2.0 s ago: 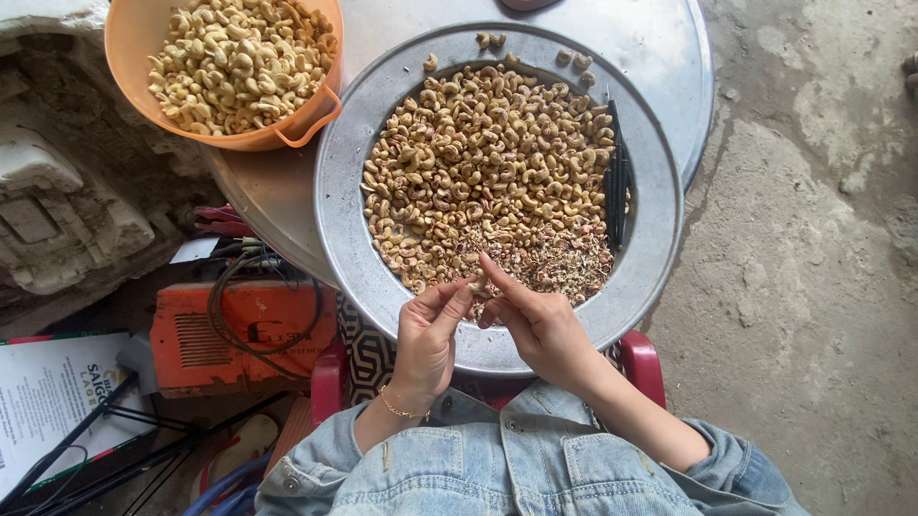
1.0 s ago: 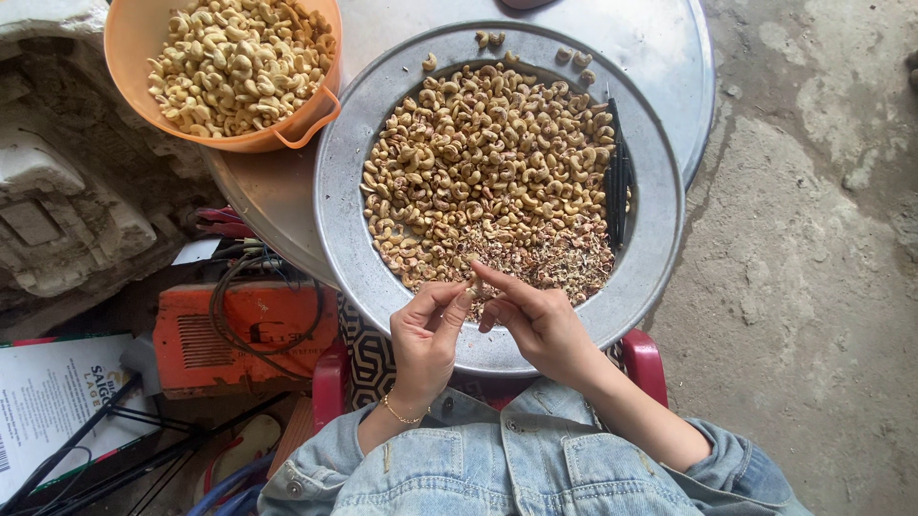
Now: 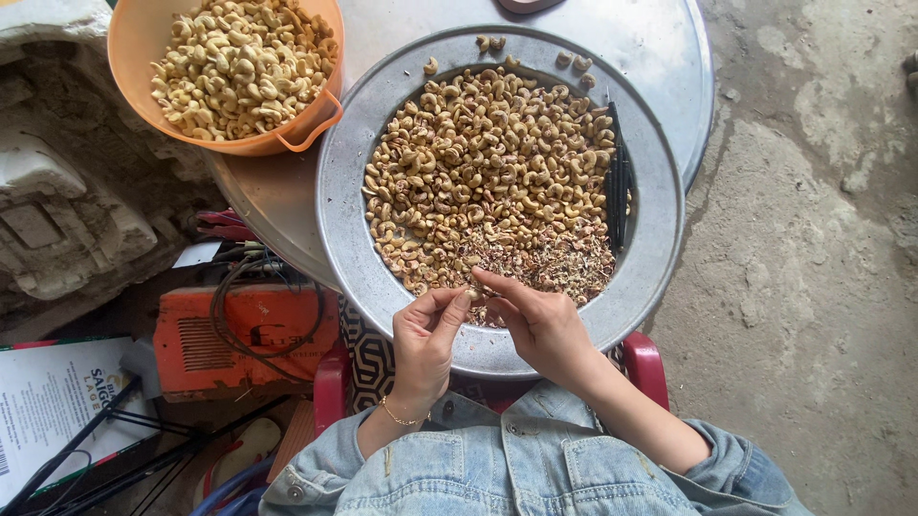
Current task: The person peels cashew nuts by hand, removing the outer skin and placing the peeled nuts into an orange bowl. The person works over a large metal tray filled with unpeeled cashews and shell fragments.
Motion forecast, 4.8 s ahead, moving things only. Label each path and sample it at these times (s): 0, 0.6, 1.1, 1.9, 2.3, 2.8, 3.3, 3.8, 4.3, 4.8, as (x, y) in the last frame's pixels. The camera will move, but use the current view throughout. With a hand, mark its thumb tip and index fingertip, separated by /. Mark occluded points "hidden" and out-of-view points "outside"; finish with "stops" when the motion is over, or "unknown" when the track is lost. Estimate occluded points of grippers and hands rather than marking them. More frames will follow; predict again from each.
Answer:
left hand: (467, 296)/(471, 290) (467, 289)/(472, 287) (465, 290)/(472, 286) (460, 290)/(465, 284) (465, 291)/(461, 278) (473, 302)/(453, 273) (469, 303)/(455, 269) (471, 307)/(458, 268) (471, 303)/(454, 264) (457, 289)/(456, 277)
right hand: (492, 303)/(471, 270) (498, 291)/(477, 272) (500, 291)/(473, 270) (500, 295)/(475, 269) (491, 301)/(469, 263) (491, 305)/(469, 273) (502, 303)/(475, 280) (500, 307)/(474, 279) (501, 312)/(472, 288) (497, 311)/(470, 289)

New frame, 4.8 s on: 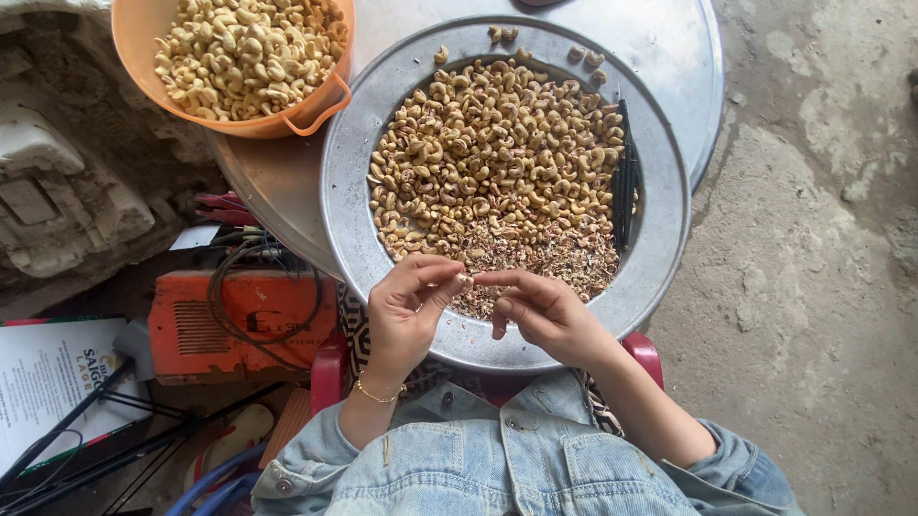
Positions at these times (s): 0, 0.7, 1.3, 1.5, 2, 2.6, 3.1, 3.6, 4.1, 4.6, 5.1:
cashew nut: (465, 280) (467, 277) (476, 284) (478, 287) (493, 312) (499, 280) (488, 273) (494, 298) (492, 294) (498, 305) (497, 306)
left hand: (462, 280)/(461, 267) (466, 285)/(465, 262) (476, 300)/(473, 268) (478, 303)/(477, 272) (484, 314)/(489, 295) (483, 285)/(482, 270) (478, 277)/(476, 265) (494, 307)/(498, 274) (497, 317)/(497, 278) (504, 326)/(505, 291) (502, 325)/(503, 289)
right hand: (501, 303)/(475, 280) (498, 300)/(473, 278) (507, 307)/(481, 291) (506, 302)/(480, 291) (508, 320)/(477, 286) (516, 280)/(490, 267) (504, 287)/(506, 276) (499, 308)/(489, 295) (518, 311)/(500, 293) (518, 316)/(501, 297) (516, 318)/(500, 301)

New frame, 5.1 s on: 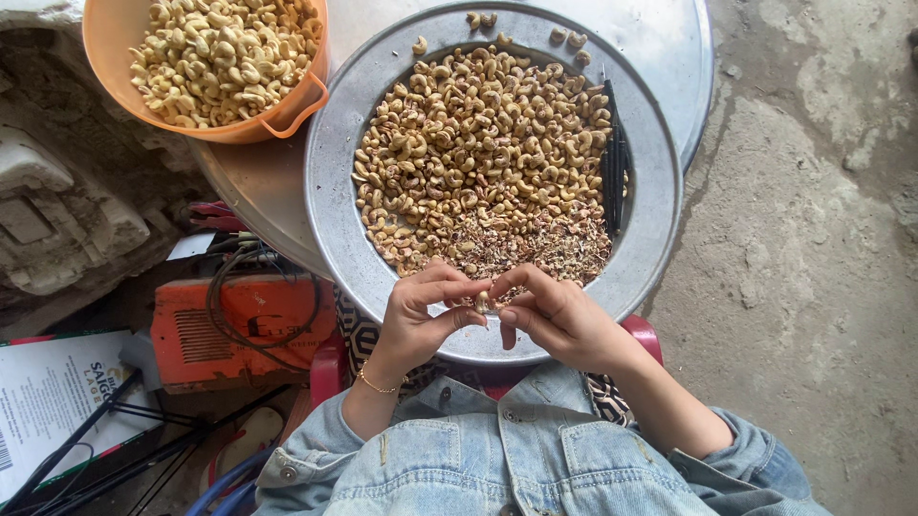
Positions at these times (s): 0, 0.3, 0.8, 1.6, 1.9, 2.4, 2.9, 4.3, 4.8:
cashew nut: (483, 301) (483, 301) (479, 298) (476, 290) (476, 297) (472, 299) (473, 302) (480, 289) (472, 285)
left hand: (490, 319)/(488, 283) (489, 321)/(488, 286) (489, 316)/(485, 278) (493, 315)/(490, 276) (488, 311)/(485, 278) (480, 313)/(482, 281) (485, 321)/(485, 285) (490, 309)/(482, 273) (480, 294)/(479, 267)
right hand: (502, 311)/(486, 295) (502, 311)/(486, 295) (498, 299)/(482, 284) (498, 308)/(472, 260) (494, 301)/(469, 278) (500, 300)/(470, 262) (500, 314)/(469, 264) (504, 300)/(474, 257) (503, 292)/(476, 259)

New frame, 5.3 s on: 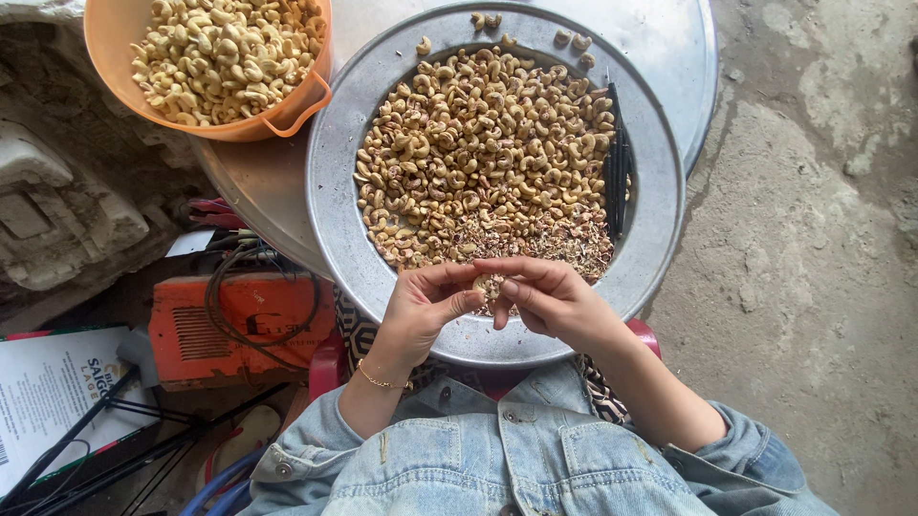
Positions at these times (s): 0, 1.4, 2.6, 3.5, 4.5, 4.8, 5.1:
left hand: (486, 298)/(483, 271) (407, 159)/(415, 156) (429, 212)/(441, 208) (461, 225)/(464, 208) (469, 233)/(469, 221) stops
right hand: (507, 285)/(478, 266) (506, 246)/(485, 225) (505, 227)/(492, 198) (485, 231)/(463, 206) (490, 231)/(470, 199) (497, 235)/(474, 203) (499, 234)/(476, 203)

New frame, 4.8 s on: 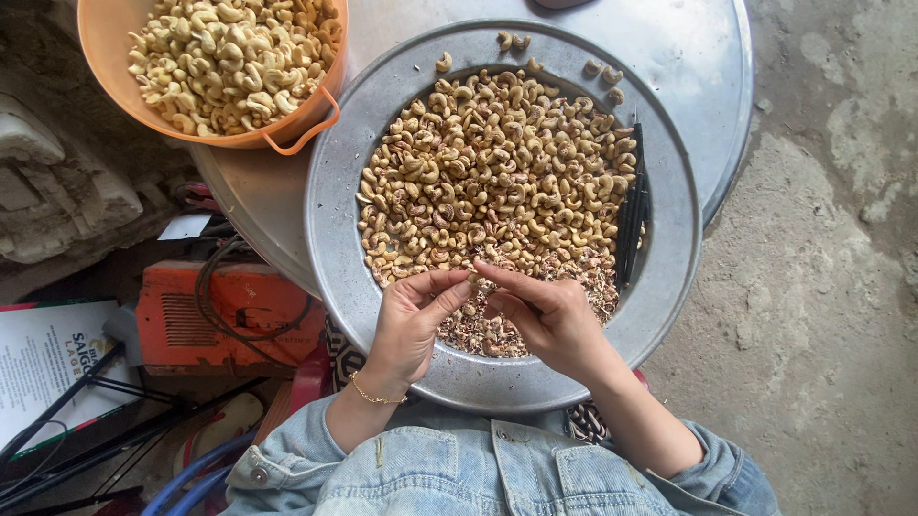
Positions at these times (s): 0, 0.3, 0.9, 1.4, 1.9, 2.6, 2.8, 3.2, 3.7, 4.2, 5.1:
cashew nut: (473, 275) (474, 274) (477, 282) (482, 283) (483, 288) (364, 190) hidden hidden hidden hidden hidden
cashew nut: hidden hidden hidden hidden hidden hidden hidden hidden (463, 247) (477, 270) (475, 274)
left hand: (470, 285)/(470, 273) (468, 286)/(470, 271) (467, 286)/(471, 275) (473, 292)/(478, 280) (483, 295)/(483, 284) (351, 179)/(367, 184) (325, 121)/(308, 104) (416, 238)/(424, 248) (452, 255)/(460, 248) (475, 276)/(473, 265) (474, 276)/(472, 272)
right hand: (498, 297)/(477, 263) (500, 296)/(479, 265) (504, 287)/(472, 278) (507, 295)/(480, 272) (504, 305)/(479, 279) (512, 300)/(489, 285) (510, 307)/(490, 283) (506, 306)/(486, 290) (491, 290)/(477, 249) (497, 288)/(481, 255) (503, 287)/(473, 263)

